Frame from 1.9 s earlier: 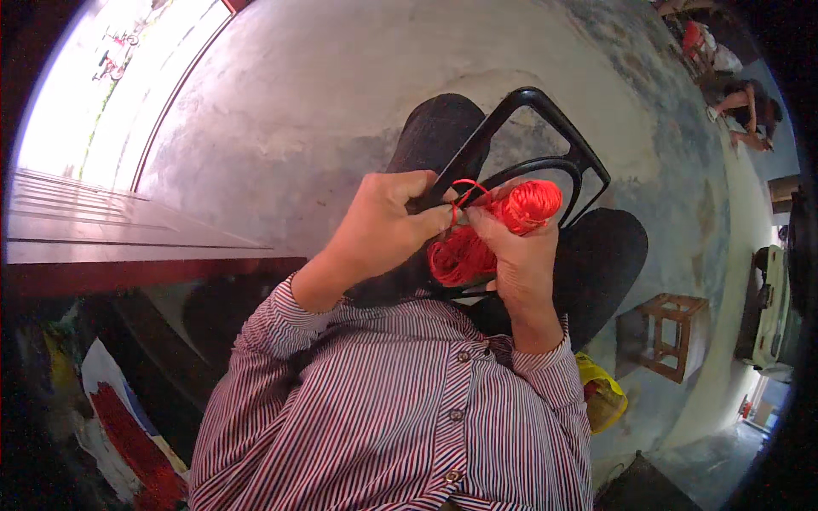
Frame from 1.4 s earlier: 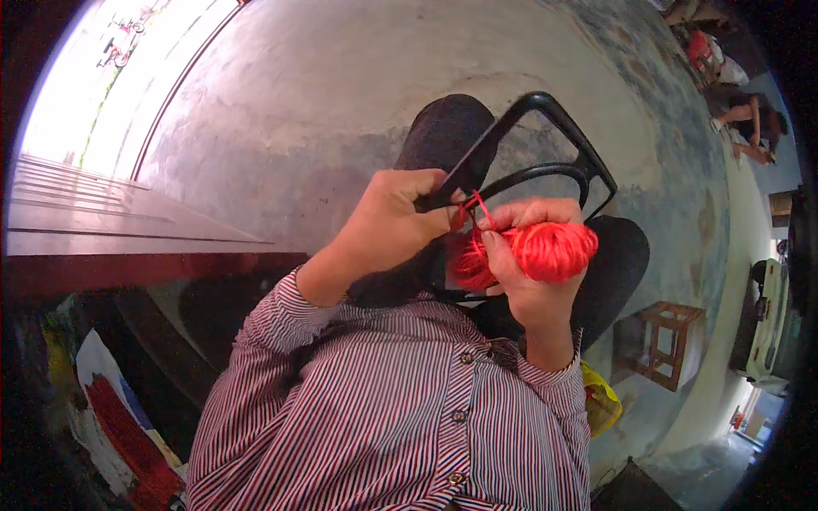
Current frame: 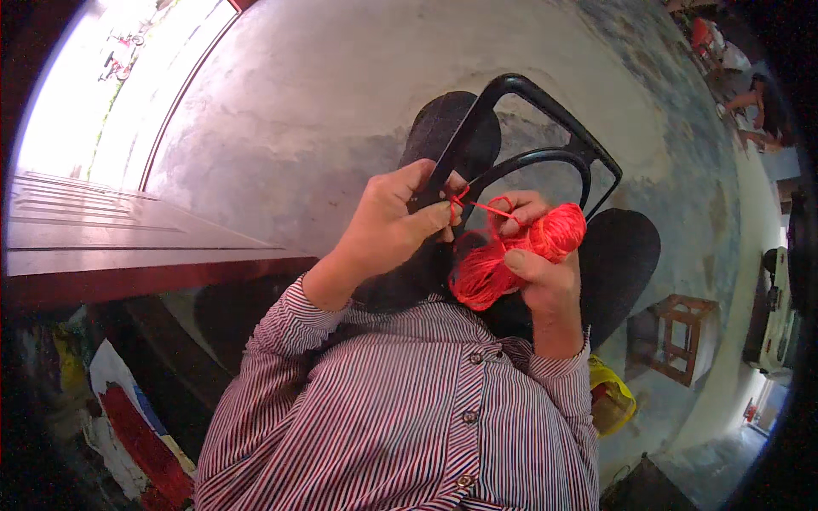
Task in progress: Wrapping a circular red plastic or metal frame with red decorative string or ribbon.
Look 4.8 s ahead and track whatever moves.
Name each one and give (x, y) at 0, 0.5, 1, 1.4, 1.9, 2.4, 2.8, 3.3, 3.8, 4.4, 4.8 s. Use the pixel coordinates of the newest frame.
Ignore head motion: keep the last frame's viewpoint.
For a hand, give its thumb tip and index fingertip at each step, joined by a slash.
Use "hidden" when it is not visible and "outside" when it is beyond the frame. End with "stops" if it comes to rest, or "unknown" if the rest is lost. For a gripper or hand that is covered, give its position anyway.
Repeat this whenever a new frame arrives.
black plastic frame with inner ring: (514, 187) (518, 195) (513, 193) (512, 183) (507, 200) (538, 194) (517, 192) (538, 195) (544, 235) (528, 205) (489, 188)
bundle of red string: (518, 255) (503, 234) (506, 229) (516, 233) (501, 253) (496, 224) (592, 229) (524, 209) (530, 236) (525, 227) (636, 327)
left hand: (449, 207)/(456, 189) (461, 212)/(470, 201) (465, 224)/(458, 198) (459, 212)/(456, 199) (447, 213)/(432, 195) (485, 211)/(475, 191) (460, 184)/(459, 189) (489, 196)/(511, 159) (506, 260)/(531, 201) (458, 218)/(456, 207) (439, 176)/(438, 181)
right hand: (504, 262)/(512, 225) (497, 198)/(499, 196) (478, 205)/(486, 201) (507, 205)/(515, 195) (471, 248)/(484, 231) (468, 229)/(476, 216) (597, 203)/(595, 191) (538, 184)/(546, 142) (552, 180)/(519, 162) (590, 209)/(560, 194) (705, 291)/(672, 287)

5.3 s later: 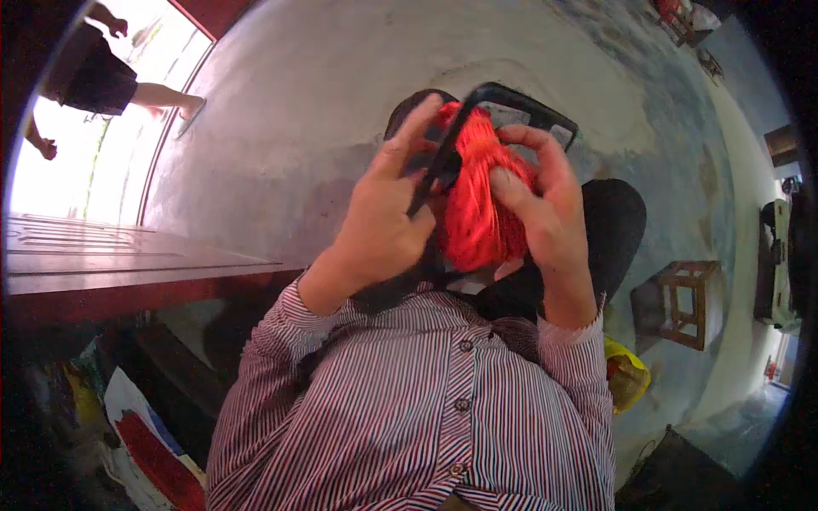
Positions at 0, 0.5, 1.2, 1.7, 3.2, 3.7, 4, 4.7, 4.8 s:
black plastic frame with inner ring: (491, 172) (518, 182) (481, 172) (483, 174) (487, 168) (512, 191) (488, 173) stops
bundle of red string: (483, 189) (491, 190) (518, 218) (486, 203) (461, 189) (494, 129) (551, 234) (487, 194) (491, 197)
left hand: (443, 191)/(452, 157) (463, 218)/(482, 170) (426, 187)/(426, 187) (434, 203)/(430, 193) (438, 209)/(449, 157) (446, 234)/(455, 192) (433, 194)/(431, 188) (434, 197)/(431, 194) (437, 203)/(432, 195)
right hand: (494, 177)/(496, 130) (510, 144)/(484, 128) (538, 184)/(526, 160) (455, 190)/(480, 162) (496, 165)/(487, 153) (542, 138)/(518, 119) (585, 207)/(562, 189) (452, 194)/(466, 180) (458, 191)/(472, 179)

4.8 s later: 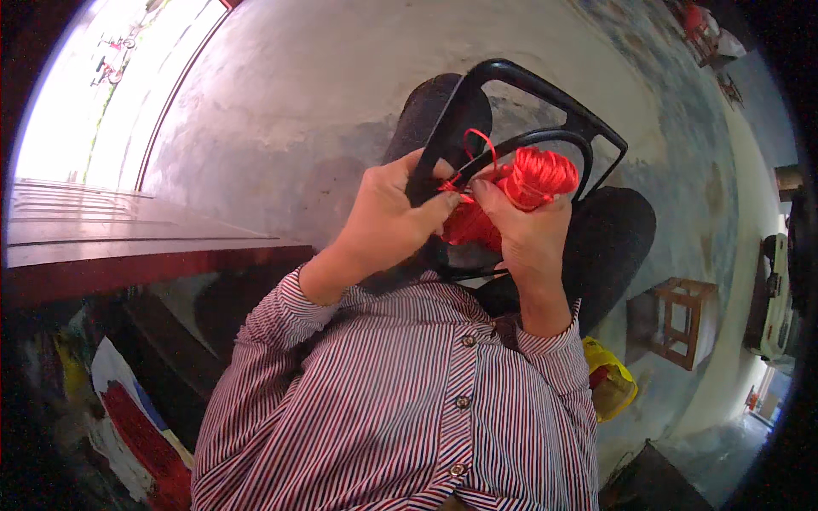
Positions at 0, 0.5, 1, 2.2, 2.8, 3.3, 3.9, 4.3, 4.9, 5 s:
black plastic frame with inner ring: (514, 172) (500, 164) (484, 157) (517, 175) (511, 169) (523, 181) (498, 165) (495, 159) (539, 197) (544, 197)
bundle of red string: (511, 195) (604, 225) (602, 208) (527, 205) (503, 195) (493, 236) (657, 246) (503, 225) (504, 196) (512, 185)
left hand: (455, 195)/(449, 186) (441, 173)/(435, 177) (428, 167)/(426, 156) (449, 201)/(450, 177) (450, 188)/(454, 183) (469, 197)/(458, 185) (435, 168)/(437, 160) (434, 184)/(433, 162) (470, 230)/(496, 181) (469, 235)/(492, 196)
right hand: (477, 186)/(492, 175) (634, 219)/(640, 193) (653, 209)/(638, 181) (567, 184)/(550, 163) (473, 183)/(495, 166) (478, 200)/(497, 190) (698, 237)/(684, 232) (541, 220)/(544, 160) (531, 176)/(501, 146) (522, 169)/(499, 134)

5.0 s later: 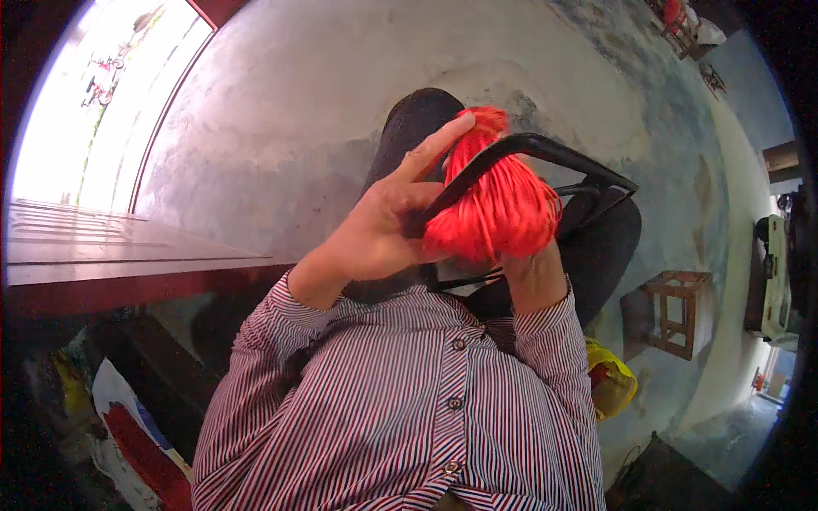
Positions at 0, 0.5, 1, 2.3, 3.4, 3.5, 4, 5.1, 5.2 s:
black plastic frame with inner ring: (521, 204) (471, 174) (465, 172) (485, 178) (447, 188) (445, 195) (477, 264) (462, 174) (453, 174)
bundle of red string: (492, 194) (613, 300) (602, 265) (544, 239) (436, 201) (430, 204) (464, 222) (626, 242) (600, 234)
left hand: (452, 245)/(471, 207) (414, 200)/(411, 189) (411, 192)/(402, 174) (428, 205)/(423, 195) (382, 225)/(404, 185) (388, 236)/(417, 191) (428, 286)/(457, 246) (404, 187)/(403, 173) (398, 177)/(402, 170)
right hand: (500, 179)/(477, 146) (639, 271)/(615, 219) (642, 240)/(606, 223) (604, 219)/(567, 207) (439, 185)/(451, 166) (437, 182)/(452, 166) (488, 206)/(451, 188) (659, 237)/(641, 218) (636, 227)/(600, 190)

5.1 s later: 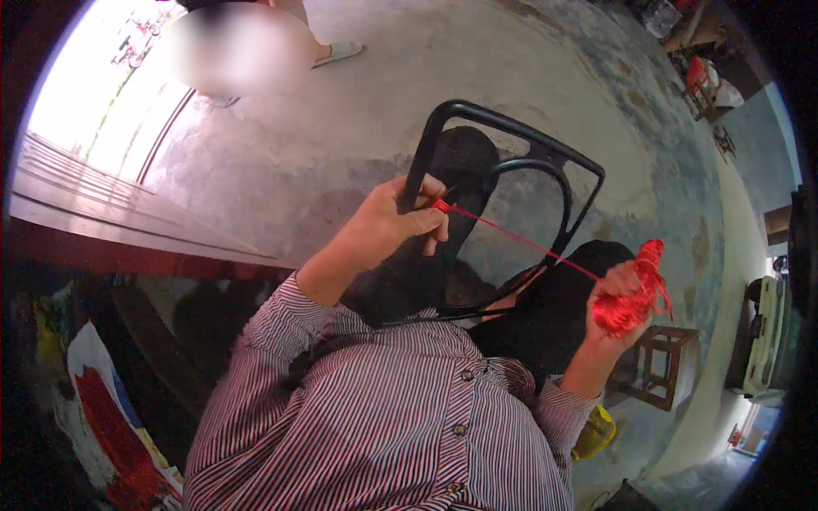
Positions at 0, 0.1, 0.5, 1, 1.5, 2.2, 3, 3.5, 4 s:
bundle of red string: (630, 291) (608, 281) (480, 246) (490, 245) (544, 258) (501, 247) (508, 216) (524, 237) (511, 229)
left hand: (441, 214)/(440, 200) (437, 203)/(440, 197) (438, 192)/(451, 200) (443, 206)/(449, 210) (448, 233)/(451, 212) (453, 228)/(454, 173) (451, 225)/(448, 197) (455, 231)/(443, 202) (463, 230)/(460, 207)
right hand: (660, 289)/(646, 270) (641, 278)/(614, 242) (489, 243)/(471, 213) (483, 254)/(476, 226) (569, 266)/(559, 207) (487, 240)/(505, 208) (477, 217)/(505, 187) (499, 229)/(524, 208) (480, 229)/(516, 204)

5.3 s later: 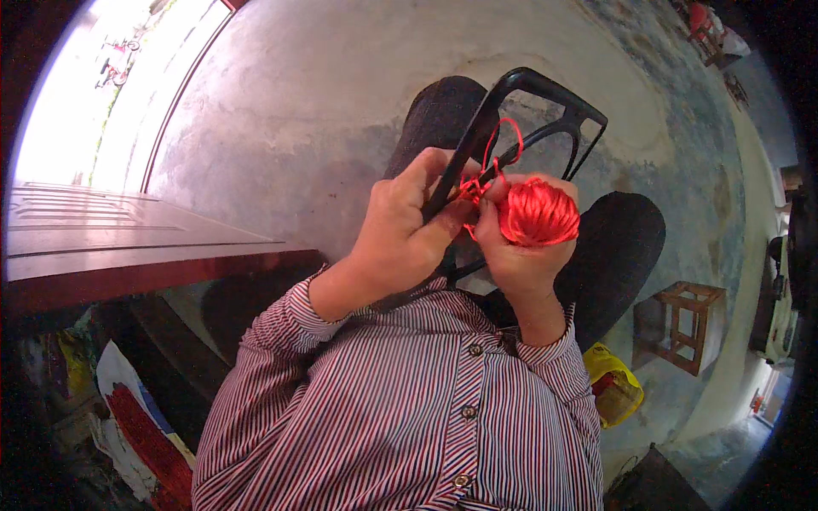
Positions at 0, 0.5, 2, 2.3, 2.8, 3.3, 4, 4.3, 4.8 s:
black plastic frame with inner ring: (511, 172) (514, 179) (515, 177) (517, 181) (531, 188) (533, 193) (542, 198) (542, 195) (535, 195)
bundle of red string: (533, 212) (540, 219) (455, 213) (476, 192) (547, 220) (528, 254) (544, 213) stops
left hand: (461, 203)/(464, 175) (468, 207)/(467, 176) (428, 211)/(427, 160) (430, 200)/(439, 160) (478, 220)/(480, 192) (485, 211)/(480, 197) (478, 210)/(483, 204) (480, 198)/(479, 200) (473, 208)/(472, 196)
right hand: (477, 207)/(520, 176) (483, 209)/(534, 177) (459, 218)/(489, 194) (457, 204)/(493, 171) (497, 209)/(525, 194) (489, 227)/(526, 216) (515, 204)/(538, 182) (514, 207)/(538, 187) (516, 207)/(534, 189)

